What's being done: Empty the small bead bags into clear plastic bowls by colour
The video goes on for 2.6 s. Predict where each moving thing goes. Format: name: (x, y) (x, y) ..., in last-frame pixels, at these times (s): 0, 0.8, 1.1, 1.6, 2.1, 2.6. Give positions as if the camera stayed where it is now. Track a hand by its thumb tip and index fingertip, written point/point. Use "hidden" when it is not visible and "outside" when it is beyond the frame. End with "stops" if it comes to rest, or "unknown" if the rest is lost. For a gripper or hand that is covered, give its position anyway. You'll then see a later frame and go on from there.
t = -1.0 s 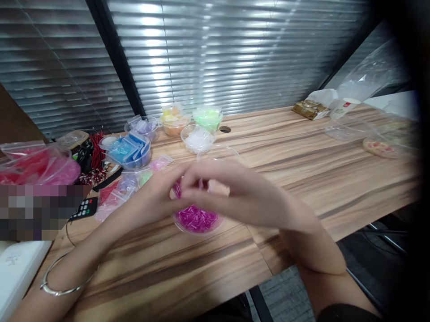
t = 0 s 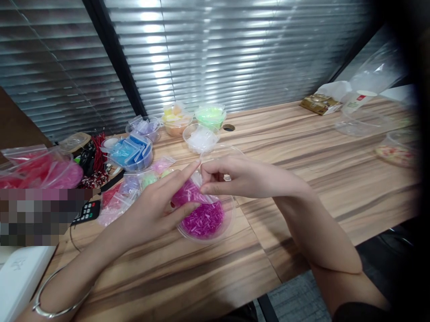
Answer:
small clear zip bag for magenta beads: (191, 191) (199, 203) (198, 203) (193, 193) stops
left hand: (194, 203)/(199, 163) (184, 194)/(195, 193) (182, 194)/(193, 199) (200, 209)/(190, 188) (196, 198)/(192, 183) (200, 202)/(192, 168)
right hand: (205, 190)/(215, 192) (192, 202)/(208, 202) (193, 202)/(204, 204) (200, 185)/(217, 191) (203, 183)/(224, 192) (189, 183)/(212, 192)

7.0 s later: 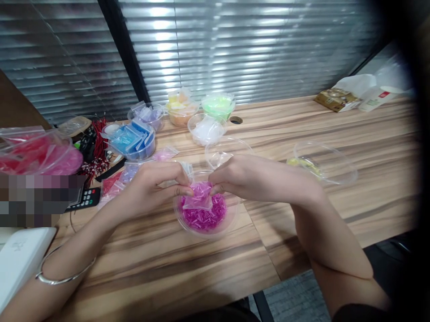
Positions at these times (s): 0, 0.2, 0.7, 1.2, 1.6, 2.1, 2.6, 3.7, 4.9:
small clear zip bag for magenta beads: (199, 196) (205, 196) (205, 186) (206, 185) (205, 187) (203, 188) (203, 192) (206, 188) (205, 187)
left hand: (193, 193)/(184, 192) (196, 193)/(191, 196) (184, 177)/(191, 182) (189, 184)/(193, 181) (188, 184)/(196, 184) (187, 184)/(195, 186) (185, 183)/(188, 178) (200, 201)/(207, 172) (195, 199)/(200, 198)
right hand: (221, 183)/(229, 195) (224, 182)/(231, 192) (230, 177)/(229, 190) (228, 179)/(231, 189) (225, 178)/(225, 188) (222, 181)/(223, 192) (220, 186)/(203, 180) (216, 181)/(215, 167) unknown

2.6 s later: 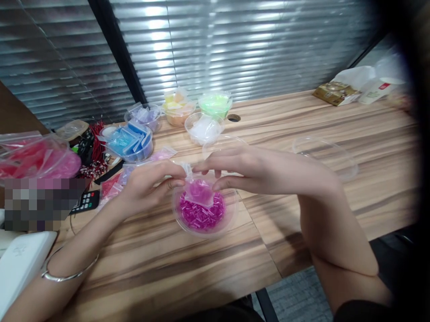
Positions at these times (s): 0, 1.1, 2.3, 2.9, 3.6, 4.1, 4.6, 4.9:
small clear zip bag for magenta beads: (200, 191) (203, 188) (202, 187) (202, 186) (201, 185) (195, 183) (216, 129) (236, 108)
left hand: (182, 183)/(184, 178) (198, 201)/(203, 172) (193, 199)/(197, 198) (188, 198)/(196, 204) (190, 196)/(196, 201) (188, 194)/(198, 197) (192, 192)/(201, 182) (213, 214)/(221, 206)
right hand: (216, 185)/(199, 180) (211, 181)/(210, 166) unknown

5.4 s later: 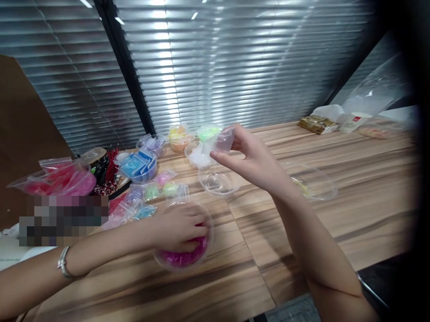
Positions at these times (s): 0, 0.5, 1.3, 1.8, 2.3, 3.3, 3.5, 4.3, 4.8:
small clear zip bag for magenta beads: (223, 141) (217, 145) (218, 145) (214, 150) (212, 150) (217, 148) (218, 147) stops
clear plastic bowl of magenta beads: (183, 237) (170, 246) stops
left hand: (198, 243)/(204, 237) (187, 239)/(182, 240) (190, 232)/(187, 233) (187, 251)/(194, 235) (187, 238)/(192, 238) (185, 237)/(198, 238) (183, 242)/(188, 244) (180, 245)/(179, 247) (186, 253)/(193, 241)
right hand: (211, 153)/(221, 149) (206, 157)/(218, 154) (207, 157)/(219, 155) (203, 161)/(209, 157) (201, 162)/(206, 159) (206, 159)/(210, 158) (207, 159)/(212, 157) stops

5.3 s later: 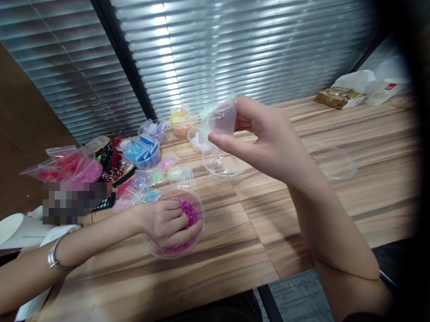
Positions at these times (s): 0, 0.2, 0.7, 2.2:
left hand: (189, 231)/(200, 223) (189, 233)/(197, 225) (186, 243)/(188, 239) (185, 224)/(179, 224)

